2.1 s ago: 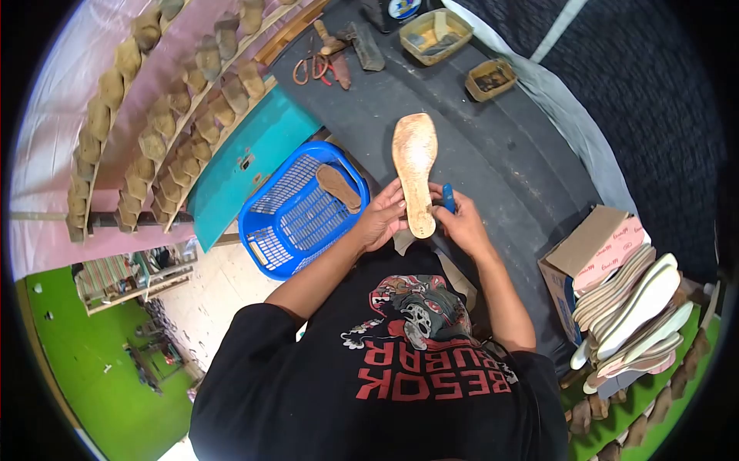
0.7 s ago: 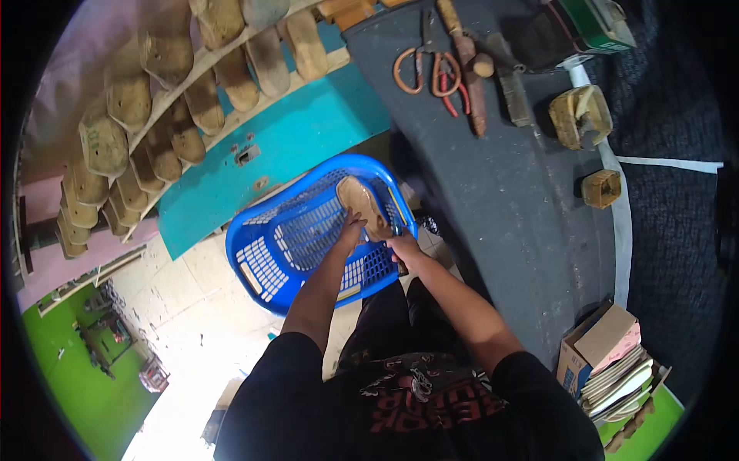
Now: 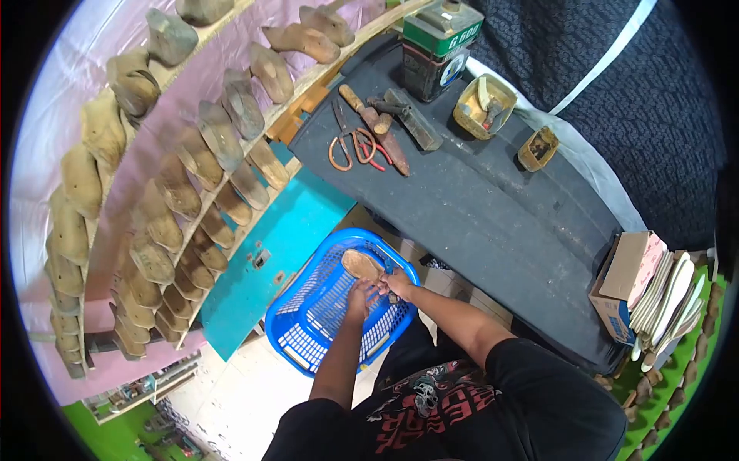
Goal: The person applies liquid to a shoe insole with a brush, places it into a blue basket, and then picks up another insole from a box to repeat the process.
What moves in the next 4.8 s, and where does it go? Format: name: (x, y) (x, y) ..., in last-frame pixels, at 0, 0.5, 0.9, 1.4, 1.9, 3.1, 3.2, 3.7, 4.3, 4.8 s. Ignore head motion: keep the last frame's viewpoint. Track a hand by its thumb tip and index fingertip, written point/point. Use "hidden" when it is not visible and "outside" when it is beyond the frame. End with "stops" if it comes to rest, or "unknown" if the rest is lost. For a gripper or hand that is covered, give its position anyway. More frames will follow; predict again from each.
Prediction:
blue-handled brush: (394, 290) (403, 270) (469, 273) (551, 295) (580, 305) (656, 338) (657, 336) (663, 319) stops
bunch of white insoles: (674, 297) (674, 297) (674, 297) (674, 297) (674, 297) (674, 297) (674, 296) (673, 286) (672, 280) (676, 286)
left hand: (365, 282)/(366, 276) (356, 284)/(359, 278) (441, 268)/(442, 267) (496, 283)/(499, 280) (542, 285)/(544, 281) (660, 308)/(665, 287) (663, 307)/(665, 286) (665, 308)/(663, 286) (670, 299)/(668, 295) (673, 310)/(677, 294)
right hand: (378, 275)/(377, 278) (393, 273)/(394, 276) (460, 274)/(457, 272) (548, 287)/(545, 283) (579, 297)/(574, 295) (657, 330)/(668, 337) (658, 328)/(669, 334) (654, 322)/(660, 330) (652, 316)/(666, 319) (657, 319)/(670, 319)

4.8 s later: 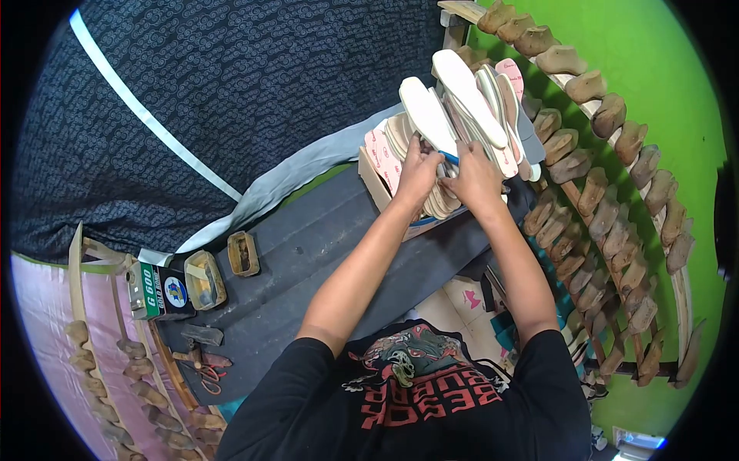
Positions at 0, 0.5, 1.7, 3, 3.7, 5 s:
blue-handled brush: (451, 159) (452, 152) (364, 246) (373, 268) (268, 249) (247, 241)
pink insole with red lettering: hidden hidden (316, 254) (334, 262) (288, 303) (280, 303)
small stack of beige insoles: (416, 156) (417, 165) (334, 231) (368, 223) stops
bunch of white insoles: (432, 121) (430, 115) (459, 141) stops
left hand: (441, 156)/(432, 133) (428, 149)/(425, 128) (327, 252)/(305, 242) (339, 274)/(329, 256) (281, 311)/(287, 293) (275, 314)/(278, 298)
right hand: (449, 178)/(464, 150) (442, 176)/(459, 134) (345, 258)/(351, 236) (358, 272)/(356, 268) (260, 248)/(264, 248) (242, 242)/(243, 240)

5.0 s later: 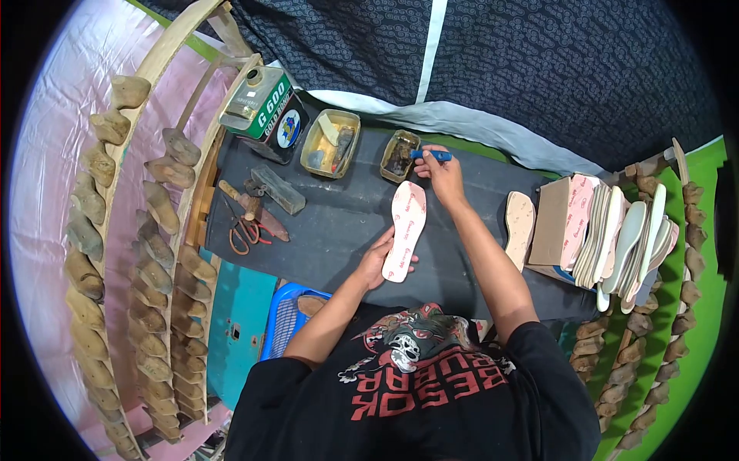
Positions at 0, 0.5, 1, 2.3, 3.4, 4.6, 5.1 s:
blue-handled brush: (428, 154) (458, 179) (504, 201) (503, 202) (488, 187) (439, 164) (461, 203)
pink insole with red lettering: (405, 232) (416, 230) (452, 241) (460, 253) (446, 247) (400, 233) (432, 245)
left hand: (395, 239)/(403, 224) (406, 237)/(414, 223) (441, 248)/(446, 232) (450, 263)/(449, 241) (437, 256)/(438, 235) (389, 243)/(394, 224) (421, 254)/(425, 235)
right hand: (426, 152)/(423, 149) (457, 177)/(455, 171) (502, 202)/(500, 197) (504, 203)/(500, 199) (488, 190)/(487, 183) (437, 161)/(435, 161) (462, 203)/(461, 199)

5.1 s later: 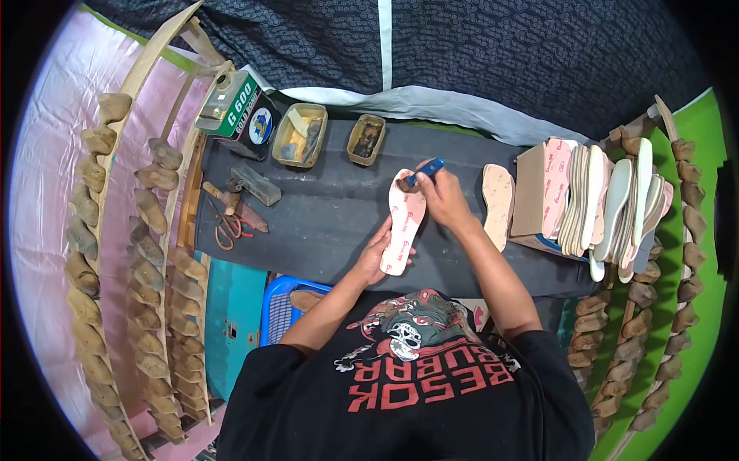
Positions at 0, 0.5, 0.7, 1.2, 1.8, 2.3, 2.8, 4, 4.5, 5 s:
blue-handled brush: (421, 174) (424, 184) (437, 175) (449, 183) (431, 198) (426, 190) (431, 187) (424, 178) (377, 131) (367, 136)
pink insole with red lettering: (403, 222) (406, 224) (407, 226) (411, 224) (409, 224) (411, 228) (408, 226) (404, 217) (385, 217) (359, 216)
left hand: (390, 231)/(396, 213) (394, 235)/(399, 215) (394, 238)/(399, 217) (396, 237)/(402, 216) (395, 236)/(401, 215) (398, 240)/(405, 219) (398, 239)/(399, 215) (393, 229)/(395, 208) (372, 228)/(381, 209) (347, 224)/(362, 212)
right hand: (422, 174)/(421, 171) (423, 187)/(423, 182) (437, 174)/(436, 172) (449, 185)/(449, 181) (432, 198)/(432, 191) (425, 193)/(427, 186) (431, 189)/(433, 184) (424, 183)/(426, 176) (378, 135)/(381, 127) (363, 140)/(370, 138)

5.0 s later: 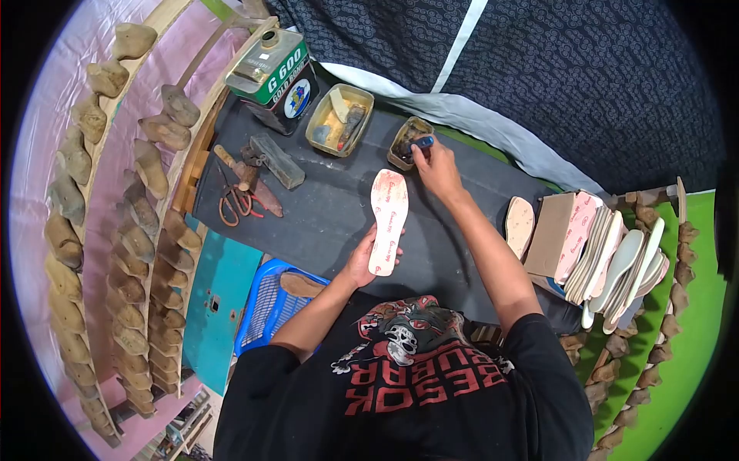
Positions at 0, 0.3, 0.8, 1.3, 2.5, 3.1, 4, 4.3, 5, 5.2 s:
blue-handled brush: (419, 144) (441, 144) (454, 196) (465, 200) (471, 216) (471, 218) (474, 239) (494, 229) (486, 234) (484, 236)
pink insole with red lettering: (388, 222) (400, 222) (425, 240) (434, 252) (438, 249) (439, 246) (440, 239) stops
left hand: (375, 229)/(391, 218) (390, 229)/(402, 214) (415, 241)/(424, 221) (424, 253)/(431, 229) (431, 252)/(430, 224) stops
right hand: (415, 148)/(421, 147) (437, 147)/(439, 143) (450, 198)/(450, 195) (462, 202)/(463, 198) (466, 220)/(469, 213) (464, 219)/(472, 212) (467, 241)/(473, 233) (488, 230)/(494, 225) (482, 234)/(488, 229) (481, 235)/(486, 230)

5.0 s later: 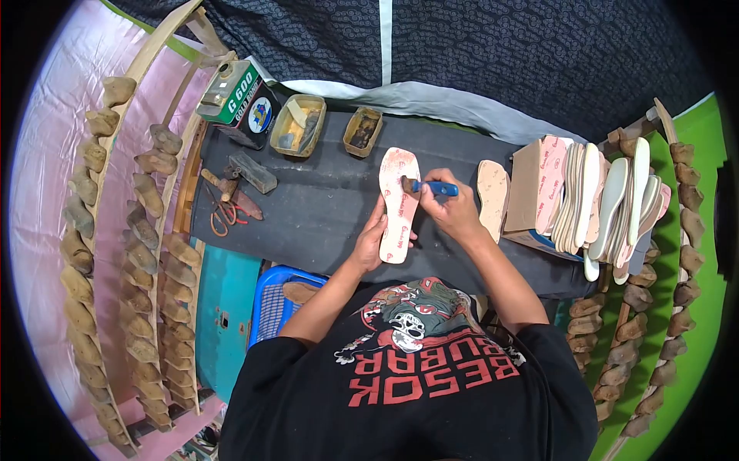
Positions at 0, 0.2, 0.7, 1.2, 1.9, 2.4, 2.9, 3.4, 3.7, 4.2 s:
blue-handled brush: (428, 187) (426, 188) (423, 192) (418, 198) (392, 158) (371, 131) (381, 130) (404, 171) (417, 159) (412, 169)
pink insole with red lettering: (398, 206) (400, 207) (403, 211) (402, 208) (372, 209) (343, 212) (353, 196) (386, 181) (392, 190) (386, 193)
left hand: (386, 215)/(388, 191) (388, 216)/(390, 192) (391, 219)/(394, 195) (390, 216)/(393, 192) (361, 219)/(361, 197) (334, 221)/(333, 202) (342, 204)/(341, 184) (375, 188)/(374, 166) (383, 198)/(382, 175) (376, 201)/(374, 178)
right hand: (423, 187)/(429, 182) (421, 188)/(428, 183) (421, 193)/(427, 186) (414, 200)/(420, 193) (388, 160)/(393, 152) (365, 132)/(374, 128) (377, 128)/(382, 127) (399, 170)/(405, 164) (412, 158)/(418, 156) (406, 167)/(413, 164)

